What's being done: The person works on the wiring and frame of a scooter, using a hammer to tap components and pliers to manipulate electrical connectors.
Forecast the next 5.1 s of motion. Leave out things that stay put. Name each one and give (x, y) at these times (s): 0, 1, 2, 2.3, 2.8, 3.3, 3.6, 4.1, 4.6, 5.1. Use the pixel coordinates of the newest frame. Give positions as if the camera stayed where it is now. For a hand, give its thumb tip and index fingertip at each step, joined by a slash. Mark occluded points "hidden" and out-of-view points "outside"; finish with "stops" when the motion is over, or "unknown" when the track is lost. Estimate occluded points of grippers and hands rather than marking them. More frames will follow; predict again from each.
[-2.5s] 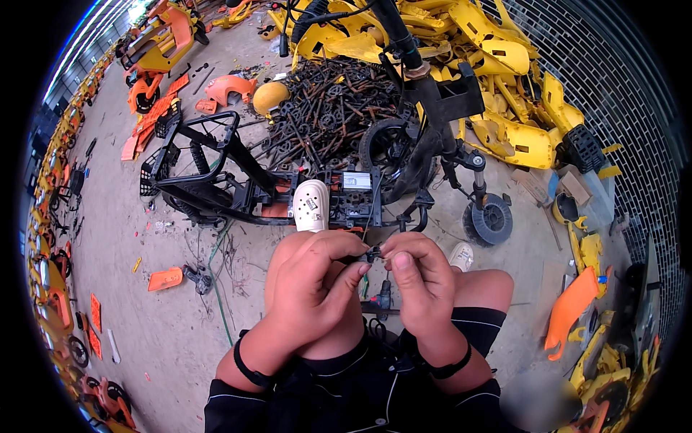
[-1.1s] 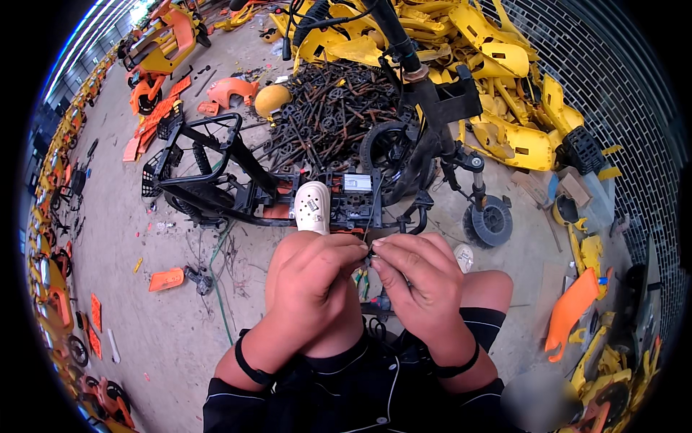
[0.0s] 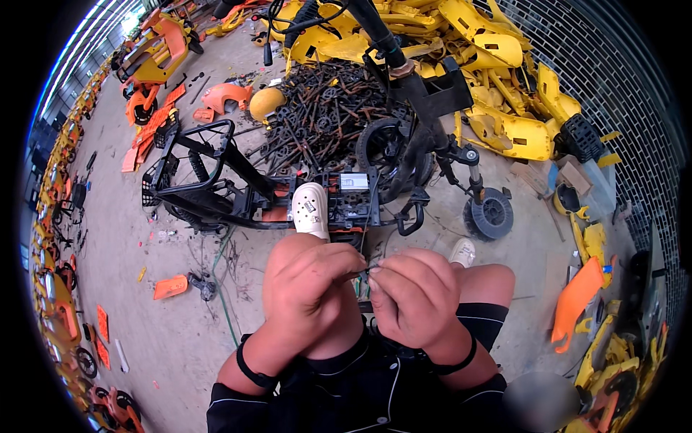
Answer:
left hand: (337, 279)/(356, 266) (341, 271)/(364, 250) (337, 266)/(358, 253) (335, 267)/(355, 252) (342, 273)/(363, 257) (352, 278)/(368, 259) (352, 282)/(372, 261) (351, 281)/(370, 263) (348, 279)/(368, 262) (353, 297)/(377, 284)
right hand: (372, 281)/(376, 272) (378, 275)/(378, 270) (372, 265)/(375, 259) (371, 267)/(375, 255) (378, 274)/(390, 268) (386, 275)/(395, 272) (388, 274)/(395, 272) (391, 274)/(393, 272) (391, 274)/(391, 273) (403, 254)/(413, 258)

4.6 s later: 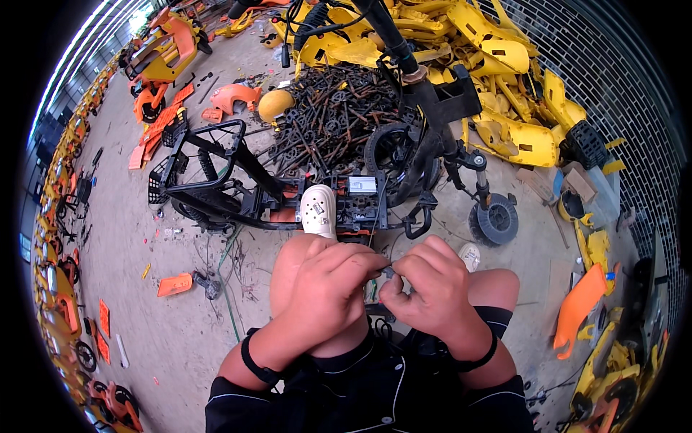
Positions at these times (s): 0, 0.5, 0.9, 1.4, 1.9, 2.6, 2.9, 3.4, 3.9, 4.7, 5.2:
small black connector with cable: (387, 271) (389, 271) (391, 271) (384, 265) (379, 267) (349, 267) (289, 270) (200, 277) (172, 298) (177, 284) (194, 223)
green and yellow pliers: (371, 288) (371, 288) (371, 288) (371, 288) (371, 288) (371, 288) (371, 288) (371, 288) (371, 288) (373, 273) (379, 272)
left hand: (360, 278)/(380, 262) (365, 295)/(389, 282) (378, 278)/(387, 264) (378, 279)/(379, 262) (373, 280)/(374, 263) (355, 283)/(345, 262) (302, 286)/(291, 260) (206, 278)/(199, 273) (141, 226)/(139, 235) (150, 212)/(147, 218) (176, 229)/(173, 232)
right hand: (402, 274)/(403, 272) (414, 254)/(424, 258) (413, 272)/(415, 263) (394, 277)/(400, 265) (390, 273)/(393, 262) (460, 234)/(456, 239) (443, 236)/(438, 242) (390, 273)/(391, 276) (366, 294)/(367, 294) (373, 282)/(373, 283) (380, 275)/(378, 276)

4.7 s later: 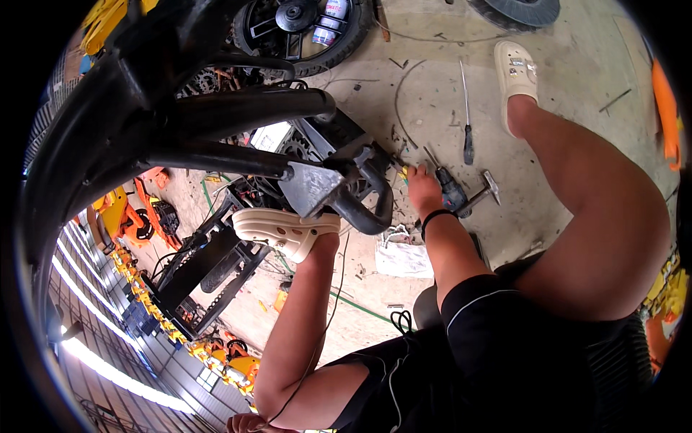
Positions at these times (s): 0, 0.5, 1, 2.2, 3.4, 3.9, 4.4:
small black connector with cable: (259, 427) (223, 425) outside outside outside outside outside
green and yellow pliers: (403, 172) (404, 183) (545, 386) outside outside outside outside
left hand: (211, 429)/(215, 430) outside outside outside outside outside outside
right hand: (413, 177)/(415, 177) (411, 178)/(410, 182) (590, 339)/(523, 252) outside unknown

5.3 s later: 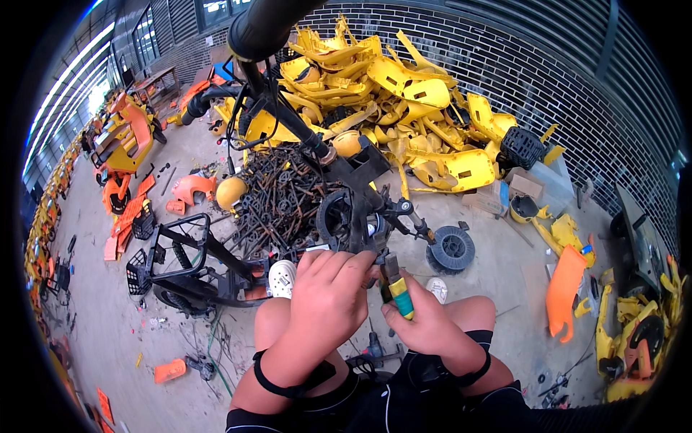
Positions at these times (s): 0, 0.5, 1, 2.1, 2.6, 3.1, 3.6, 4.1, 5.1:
small black connector with cable: (379, 259) (365, 262) (361, 266) (343, 259) (338, 270) (339, 279) (343, 276) (329, 281) (337, 274)
green and yellow pliers: (396, 287) (389, 279) (388, 281) (394, 302) (383, 306) (376, 310) (370, 293) (349, 291) (350, 291)
left hand: (366, 270)/(372, 258) (353, 272)/(357, 261) (351, 272)/(353, 266) (341, 265)/(344, 260) (339, 276)/(338, 269) (340, 285)/(336, 275) (340, 285)/(338, 271) (327, 292)/(319, 282) (335, 283)/(327, 258)
right hand: (384, 310)/(389, 267) (384, 308)/(380, 255) (374, 310)/(381, 279) (394, 314)/(379, 300) (389, 322)/(365, 297) (383, 328)/(361, 306) (371, 312)/(368, 256) (358, 310)/(354, 251) (338, 307)/(346, 271)

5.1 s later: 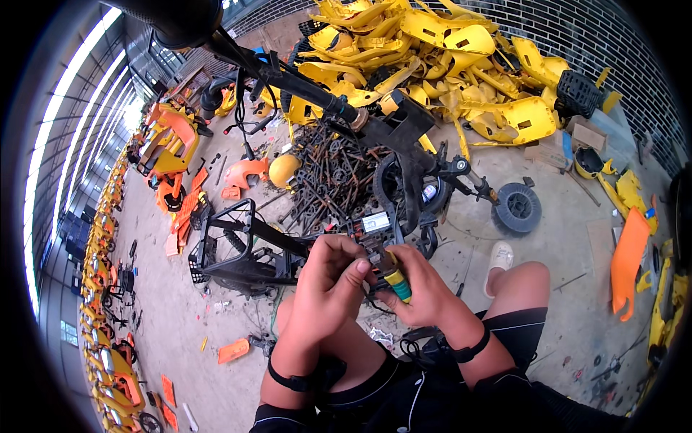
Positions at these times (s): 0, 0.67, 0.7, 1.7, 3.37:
small black connector with cable: (371, 259) (372, 259) (372, 259) (384, 258) (350, 253)
green and yellow pliers: (391, 275) (391, 272) (391, 272) (410, 268) (417, 250)
left hand: (368, 270)/(359, 241) (391, 276)/(378, 245) (391, 277)/(378, 245) (376, 268)/(371, 257) (351, 261)/(347, 256)
right hand: (378, 293)/(387, 252) (378, 287)/(380, 245) (378, 287)/(381, 245) (396, 279)/(399, 261) (408, 285)/(394, 257)

